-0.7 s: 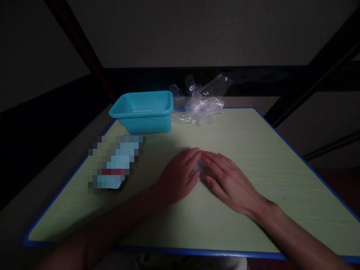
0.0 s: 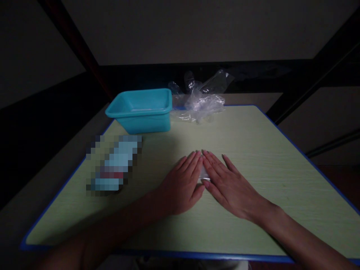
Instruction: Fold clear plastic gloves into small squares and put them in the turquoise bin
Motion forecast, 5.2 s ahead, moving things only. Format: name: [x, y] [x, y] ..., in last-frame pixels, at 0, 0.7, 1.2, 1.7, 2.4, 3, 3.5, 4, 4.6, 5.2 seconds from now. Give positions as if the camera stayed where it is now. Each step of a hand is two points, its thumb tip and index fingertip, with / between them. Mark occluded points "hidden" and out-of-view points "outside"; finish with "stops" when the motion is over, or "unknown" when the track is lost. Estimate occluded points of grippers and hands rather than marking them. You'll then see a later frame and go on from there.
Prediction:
folded clear plastic glove: [202, 169] [203, 169] [203, 169] [203, 168] [205, 169] [205, 167] [204, 165] [204, 165] [213, 170] [210, 165]
right hand: [204, 182]/[200, 159] [205, 181]/[200, 160] [205, 177]/[199, 158] [205, 177]/[200, 158] [209, 182]/[203, 155] [217, 178]/[205, 176] [215, 178]/[205, 176] [211, 175]/[206, 175] [220, 162]/[220, 165] [211, 170]/[205, 164]

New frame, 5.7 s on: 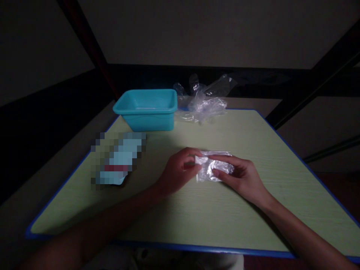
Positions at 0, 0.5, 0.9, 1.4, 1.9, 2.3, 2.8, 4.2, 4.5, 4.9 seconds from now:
folded clear plastic glove: [213, 166] [213, 165] [214, 164] [213, 163] [214, 163] [213, 161] [213, 160] [218, 155] [227, 149] [239, 144]
turquoise plastic bin: [147, 110] [147, 110] [147, 110] [147, 110] [147, 110] [147, 110] [147, 110] [151, 103] [167, 112] [185, 129]
left hand: [200, 167]/[202, 160] [201, 167]/[206, 154] [202, 164]/[204, 147] [203, 169]/[209, 157] [202, 170]/[205, 152] [201, 169]/[204, 150] [201, 168]/[200, 143] [161, 118]/[152, 112] [177, 134]/[167, 117] [185, 149]/[182, 138]
right hand: [213, 170]/[206, 158] [213, 170]/[207, 153] [214, 169]/[209, 148] [214, 169]/[210, 147] [214, 168]/[210, 146] [213, 168]/[209, 148] [213, 166]/[210, 151] [218, 160]/[216, 147] [227, 151]/[226, 140] [239, 145]/[238, 136]

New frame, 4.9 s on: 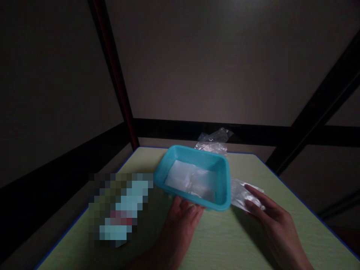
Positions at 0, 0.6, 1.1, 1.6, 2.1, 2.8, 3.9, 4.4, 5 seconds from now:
folded clear plastic glove: [246, 197] [215, 187] [190, 180] [185, 182] [185, 181] [186, 181] [186, 180] [185, 178] [158, 155]
turquoise plastic bin: [193, 178] [199, 188] [199, 188] [200, 189] [200, 188] [200, 188] [199, 189] [197, 186] [177, 169]
left hand: [196, 205]/[190, 188] [191, 207]/[194, 197] [194, 208]/[195, 192] [193, 206]/[196, 190] stops

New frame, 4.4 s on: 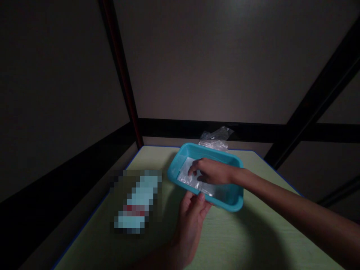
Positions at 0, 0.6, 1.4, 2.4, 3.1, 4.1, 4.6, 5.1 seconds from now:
folded clear plastic glove: [191, 173] [165, 152] stops
turquoise plastic bin: [206, 177] [186, 163] [168, 151] stops
clear plastic glove: hidden [221, 159] [208, 165] [211, 175] [213, 178] [230, 186] [214, 197] [205, 197]
right hand: [201, 179]/[188, 177] [222, 147]/[216, 148] [228, 185]/[221, 180] [228, 190]/[220, 190] [231, 174]/[230, 172] [235, 203]/[227, 202] [215, 229]/[203, 210] [233, 231]/[235, 233]

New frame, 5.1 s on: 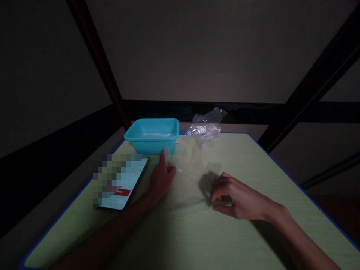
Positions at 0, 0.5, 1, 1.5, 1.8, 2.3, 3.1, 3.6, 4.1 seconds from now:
clear plastic glove: [190, 178] [192, 181] [195, 188] [197, 190] [197, 191] [198, 195] [197, 201] [198, 202] [201, 204]
left hand: [173, 167]/[166, 149] [196, 199]/[206, 192] [208, 243]/[222, 213] [210, 253]/[224, 221] [210, 254]/[225, 222] [212, 262]/[227, 225] [191, 190]/[193, 169] [190, 189]/[189, 171] [185, 179]/[187, 177]
right hand: [213, 208]/[215, 209] [224, 166]/[223, 169] [218, 168]/[218, 158] [227, 161]/[231, 149] [223, 165]/[218, 159] [199, 191]/[190, 174] [201, 193]/[195, 170] [209, 189]/[210, 193] [219, 176]/[214, 173]

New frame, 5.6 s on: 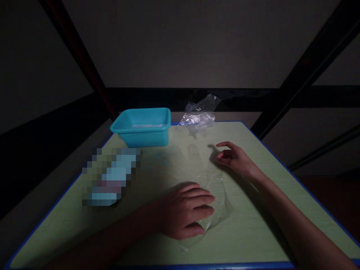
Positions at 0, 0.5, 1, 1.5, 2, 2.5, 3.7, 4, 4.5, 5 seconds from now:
left hand: [207, 234]/[215, 214] [206, 238]/[217, 215] [207, 231]/[216, 205] [207, 203]/[210, 189] [210, 205]/[206, 176] [210, 204]/[208, 177] [206, 181]/[204, 166] [189, 170]/[198, 158] [189, 174]/[204, 159] [187, 174]/[200, 157]
right hand: [216, 158]/[216, 148] [213, 169]/[209, 150] [216, 167]/[213, 150] [220, 171]/[214, 153] [218, 166]/[215, 150] [219, 165]/[216, 147] [211, 162]/[209, 148] [201, 165]/[201, 152] [206, 160]/[204, 150] [209, 164]/[208, 159]

